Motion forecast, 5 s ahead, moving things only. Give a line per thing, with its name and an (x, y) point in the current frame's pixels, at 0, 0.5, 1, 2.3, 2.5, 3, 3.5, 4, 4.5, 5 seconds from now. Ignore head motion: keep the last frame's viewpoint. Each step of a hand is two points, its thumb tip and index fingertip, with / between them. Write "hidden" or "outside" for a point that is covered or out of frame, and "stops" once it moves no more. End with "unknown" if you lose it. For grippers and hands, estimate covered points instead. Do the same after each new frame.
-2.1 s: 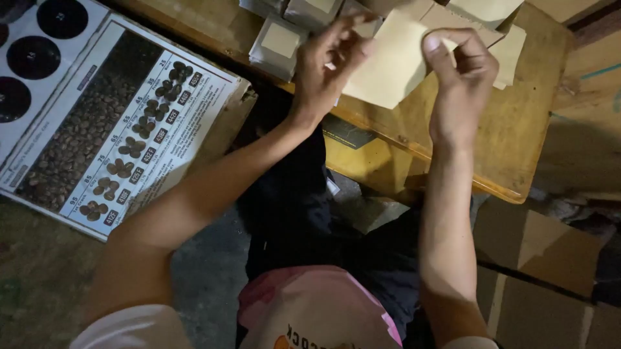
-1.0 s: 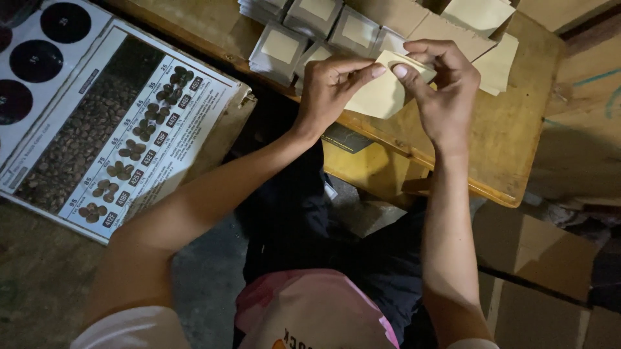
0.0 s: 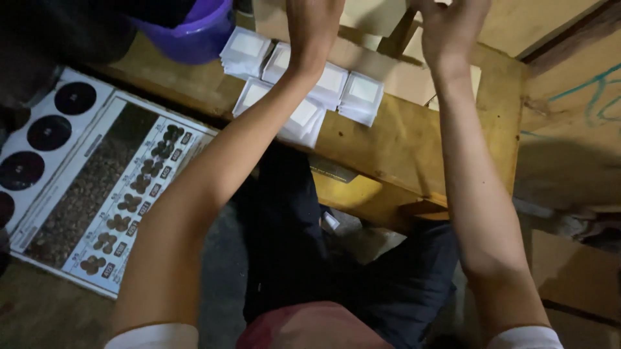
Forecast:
tan paper pouch: (473, 82) (473, 82) (473, 82) (473, 82) (463, 81) (534, 80) (404, 104) (389, 105) (386, 108) (384, 111)
left hand: outside outside (350, 11)/(352, 17) (415, 53)/(429, 31) (423, 41)/(431, 24) (411, 58)/(417, 42) (395, 101)/(373, 111) (377, 91)/(358, 107) (376, 92)/(359, 103) (381, 109)/(353, 117)
right hand: outside outside (407, 15)/(394, 3) (471, 91)/(485, 99) (473, 92)/(478, 100) (513, 92)/(535, 92) (439, 105)/(439, 99) (412, 113)/(433, 104) (403, 116)/(413, 108) (398, 115)/(406, 117)

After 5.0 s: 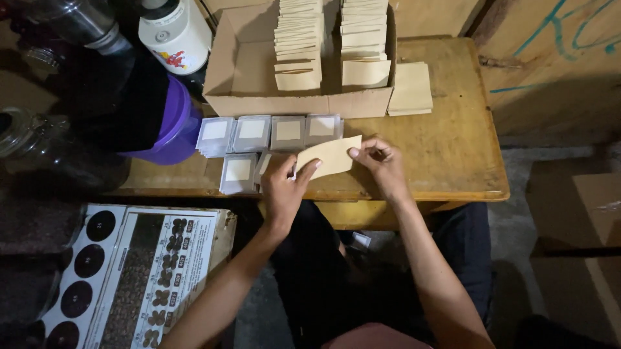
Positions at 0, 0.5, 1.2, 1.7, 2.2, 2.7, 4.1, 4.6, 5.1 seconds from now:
tan paper pouch: (329, 158) (330, 158) (333, 158) (334, 163) (342, 147) (305, 152) (249, 147) stops
white filter sachet: (323, 127) (323, 127) (323, 127) (323, 127) (323, 127) (323, 127) (323, 127) (342, 129) (322, 157)
left hand: (320, 163)/(301, 177) (322, 165)/(310, 166) (307, 156)/(305, 160) (307, 159)/(307, 158) (316, 164)/(310, 151) (292, 165)/(258, 126) (264, 148)/(218, 141) (262, 149)/(221, 144) (263, 152)/(227, 144)
right hand: (346, 154)/(354, 152) (346, 155)/(352, 152) (358, 155)/(350, 149) (361, 149)/(353, 155) (376, 142)/(366, 134) (323, 177)/(318, 152) (324, 142)/(344, 134) (346, 141)/(352, 140) (320, 161)/(328, 150)

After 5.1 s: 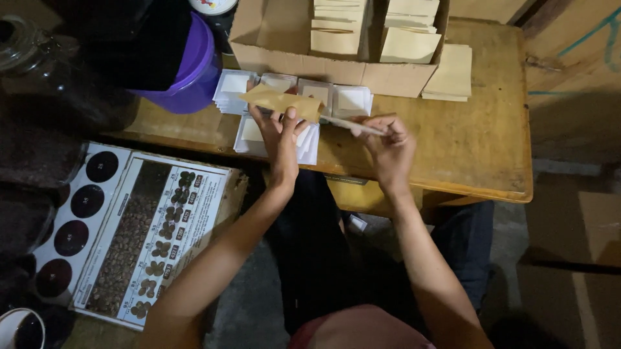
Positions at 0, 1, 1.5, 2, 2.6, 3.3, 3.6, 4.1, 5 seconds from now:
tan paper pouch: (282, 102) (295, 110) (295, 109) (297, 113) (357, 99) (345, 133) (342, 100) outside outside
white filter sachet: (353, 126) (340, 119) hidden hidden hidden hidden hidden hidden hidden
left hand: (293, 110)/(252, 96) (307, 119)/(260, 100) (311, 114)/(262, 91) (300, 114)/(267, 92) (296, 114)/(313, 102) (331, 121)/(321, 130) (319, 89)/(311, 86) outside outside
right hand: (353, 129)/(365, 119) (342, 129)/(337, 123) (340, 134)/(329, 121) (333, 136)/(344, 120) (377, 106)/(386, 103) (362, 116)/(366, 119) (367, 83)/(373, 72) outside outside

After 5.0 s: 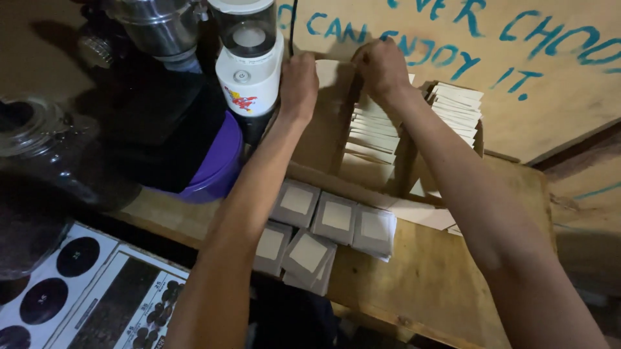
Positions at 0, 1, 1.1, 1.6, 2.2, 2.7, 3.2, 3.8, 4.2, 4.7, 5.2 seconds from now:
tan paper pouch: (333, 82) (332, 81) (333, 80) (342, 75) (329, 98) stops
tan paper pouch: (488, 227) (488, 227) (488, 227) (488, 227) (488, 227) (483, 221) (537, 253) (383, 282) (384, 280) (380, 282) (375, 280)
left hand: (305, 70)/(312, 66) (310, 70)/(308, 60) (309, 75)/(303, 51) (344, 96)/(348, 88) (380, 226)/(388, 214) (357, 295)/(366, 285) (378, 319)/(381, 306) (359, 294)/(345, 266) (361, 289)/(348, 264) (356, 284)/(349, 280) (354, 285)/(346, 278)
right hand: (364, 63)/(359, 65) (361, 63)/(352, 60) (362, 62)/(360, 55) (517, 93)/(525, 78) (512, 225)/(532, 214) (499, 228)/(514, 221) (520, 271)/(539, 285) (413, 285)/(405, 285) (411, 290)/(410, 282) (403, 290)/(422, 286) (395, 290)/(408, 285)

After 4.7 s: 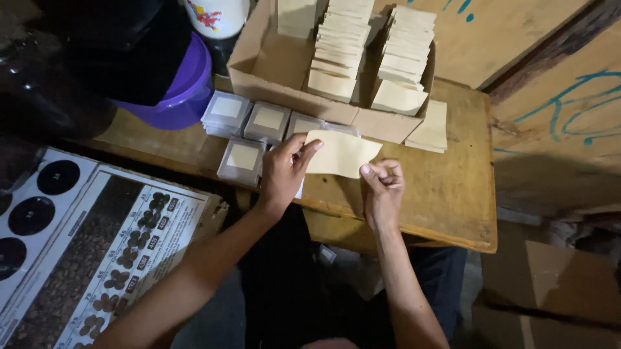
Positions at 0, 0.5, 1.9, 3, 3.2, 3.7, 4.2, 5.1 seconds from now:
tan paper pouch: (342, 154) (337, 152) (342, 159) (353, 158) (348, 164) (361, 151) (356, 148) (286, 129)
left hand: (319, 143)/(314, 145) (316, 138)/(311, 141) (323, 148)/(320, 147) (329, 152)/(326, 155) (322, 149)/(326, 151) (327, 153)/(329, 143) (310, 140)/(303, 120) (296, 145)/(262, 102)
right hand: (362, 166)/(378, 162) (355, 168)/(366, 162) (360, 164)/(364, 167) (378, 166)/(367, 158) (374, 169)/(362, 166) (386, 165)/(380, 151) (367, 173)/(376, 154) (336, 177)/(323, 164)

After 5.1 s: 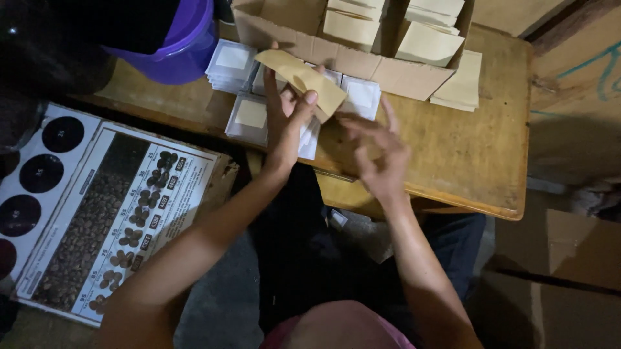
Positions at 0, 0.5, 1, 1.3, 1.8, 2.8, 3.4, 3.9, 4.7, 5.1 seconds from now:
tan paper pouch: (303, 82) (294, 79) (287, 78) (288, 79) (286, 81) (284, 84) (290, 88) (302, 90) (340, 83) (338, 125)
white filter sachet: (360, 97) (360, 97) (380, 107) (365, 117) (344, 114) hidden hidden hidden hidden hidden
left hand: (315, 100)/(276, 49) (307, 96)/(262, 50) (297, 89)/(254, 58) (297, 92)/(255, 61) (297, 95)/(253, 57) (300, 101)/(255, 59) (291, 99)/(256, 54) (305, 109)/(275, 58) (266, 94)/(273, 65) (328, 109)/(320, 122)
right hand: (357, 138)/(344, 123) (356, 108)/(383, 108) (390, 116)/(388, 113) (364, 123)/(375, 112) (346, 123)/(348, 109) (332, 138)/(318, 106) (330, 126)/(322, 111) (328, 126)/(329, 130) (375, 74)/(378, 77) (344, 102)/(356, 98)

